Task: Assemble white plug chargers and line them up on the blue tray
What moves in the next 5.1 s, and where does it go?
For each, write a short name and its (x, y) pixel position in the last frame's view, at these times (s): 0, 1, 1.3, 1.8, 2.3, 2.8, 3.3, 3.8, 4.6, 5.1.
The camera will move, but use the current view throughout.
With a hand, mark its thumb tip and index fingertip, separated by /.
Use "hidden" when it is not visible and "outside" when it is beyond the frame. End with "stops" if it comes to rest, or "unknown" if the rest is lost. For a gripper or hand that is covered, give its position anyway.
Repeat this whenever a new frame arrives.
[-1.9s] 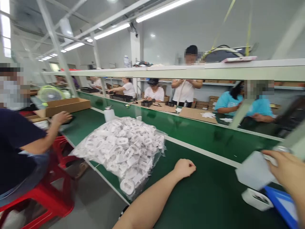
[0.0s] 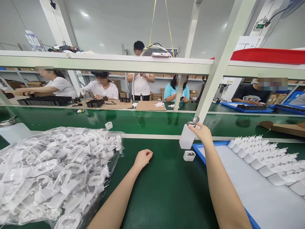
white wiping cloth: (196, 127) (199, 119) (193, 121) (191, 123) (195, 120) (166, 153) (164, 154) (166, 154) (172, 157) (172, 157)
white charger body: (109, 125) (109, 125) (109, 125) (134, 122) (147, 129) (155, 158) stops
white pronged plug cap: hidden hidden hidden hidden hidden hidden hidden (114, 145) (155, 151) (155, 153)
left hand: (150, 153)/(152, 155) (149, 152)/(151, 153) (136, 135)/(135, 133) (135, 125)/(126, 122) (147, 131)/(144, 130) (155, 163)/(156, 153) (124, 150)/(118, 148) (126, 145)/(125, 144) (151, 154)/(152, 147) (153, 158)/(154, 152)
right hand: (189, 125)/(193, 124) (201, 121)/(197, 113) (195, 122)/(190, 119) (194, 124)/(188, 122) (200, 118)/(194, 115) (168, 146)/(163, 145) (164, 152)/(162, 147) (163, 151)/(160, 147) (157, 155)/(156, 150) (157, 158)/(155, 151)

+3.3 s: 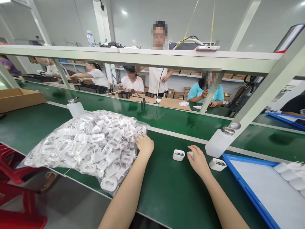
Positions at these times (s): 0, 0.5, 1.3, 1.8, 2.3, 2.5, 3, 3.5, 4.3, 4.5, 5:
white wiping cloth: (190, 155) (193, 155) (201, 159) (201, 159) (201, 159) (201, 159) (201, 159) (201, 159) (201, 159) (201, 159) (195, 155)
white charger body: (179, 155) (179, 155) (179, 155) (179, 157) (179, 157) (179, 155) (180, 156) (200, 170) outside outside hidden
white pronged plug cap: hidden (143, 133) (181, 149) (180, 150) (180, 151) (181, 150) (182, 151) (200, 166) outside outside hidden
left hand: (150, 140)/(145, 137) (154, 136)/(152, 135) (177, 150)/(178, 144) (179, 155)/(180, 149) (179, 155)/(179, 153) (178, 156)/(176, 152) (177, 156)/(179, 152) (199, 172)/(192, 171) (190, 164)/(188, 165) (190, 164)/(189, 166) (187, 163)/(188, 166)
right hand: (189, 152)/(187, 146) (190, 151)/(187, 146) (182, 153)/(181, 148) (182, 156)/(180, 148) (182, 156)/(180, 151) (183, 157)/(183, 154) (184, 158)/(183, 154) (189, 172)/(195, 165) outside outside (190, 158)/(191, 157)

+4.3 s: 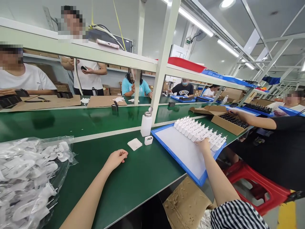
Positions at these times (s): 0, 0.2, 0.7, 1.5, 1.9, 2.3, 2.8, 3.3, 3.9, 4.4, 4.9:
white wiping cloth: (135, 144) (135, 144) (130, 144) (149, 109) (147, 111) (157, 117) (150, 111) stops
right hand: (196, 140)/(204, 137) (193, 141)/(200, 138) (127, 148)/(128, 146) (151, 110)/(149, 107) (148, 112)/(146, 109) (159, 114)/(158, 117) (149, 110)/(149, 112) (150, 110)/(150, 111) (150, 111)/(149, 111) (148, 112)/(147, 112) (149, 111)/(149, 111)

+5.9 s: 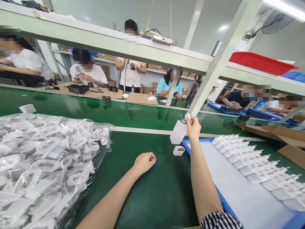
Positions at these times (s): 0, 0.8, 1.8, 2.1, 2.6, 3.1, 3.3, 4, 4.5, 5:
white wiping cloth: (188, 118) (188, 118) (188, 117) (188, 116) (187, 116) (190, 119) (193, 119) (190, 126) (189, 123) (188, 123)
right hand: (188, 119)/(188, 119) (188, 119)/(188, 119) (189, 118)/(188, 119) (189, 118)/(188, 118) (189, 119)/(185, 118) (194, 118)/(193, 118) (198, 119)/(197, 118) (194, 122)/(187, 121) (187, 120)/(188, 119) (182, 121)/(186, 120)

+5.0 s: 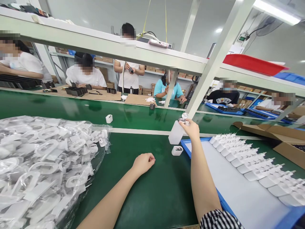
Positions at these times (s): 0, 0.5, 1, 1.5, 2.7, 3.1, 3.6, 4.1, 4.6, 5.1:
white wiping cloth: (186, 123) (186, 123) (186, 123) (185, 124) (181, 122) (156, 148) (155, 149) (155, 149) (155, 150) hidden
white charger body: (109, 119) (109, 119) (109, 119) (136, 118) (151, 164) stops
white pronged plug cap: hidden hidden hidden hidden hidden hidden hidden (102, 139) (131, 143) (147, 155)
left hand: (153, 159)/(154, 162) (153, 159)/(154, 162) (144, 143)/(146, 145) (137, 124)/(134, 122) (149, 167)/(155, 167) (140, 162)/(144, 168) (109, 146)/(104, 142) (101, 143)/(98, 140) (125, 142)/(126, 138) (145, 153)/(148, 150)
right hand: (180, 121)/(183, 120) (179, 122)/(183, 120) (180, 121)/(184, 120) (181, 121)/(184, 120) (186, 119)/(185, 115) (160, 144)/(158, 140) (153, 148)/(151, 146) (153, 149)/(150, 147) (153, 146)/(150, 144) (149, 156)/(145, 150)

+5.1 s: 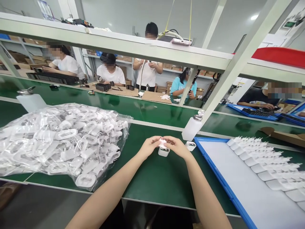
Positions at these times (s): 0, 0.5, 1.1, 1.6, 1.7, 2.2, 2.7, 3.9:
left hand: (161, 141)/(164, 139) (161, 140)/(163, 141) (164, 152)/(165, 145) (164, 152)/(164, 146) (164, 152)/(164, 146) (164, 152)/(164, 148) (161, 152)/(162, 148) (160, 149)/(161, 150)
right hand: (164, 143)/(161, 139) (164, 146)/(162, 143) (165, 149)/(164, 144) (167, 147)/(167, 148) (167, 148)/(167, 148) (168, 151)/(168, 150) stops

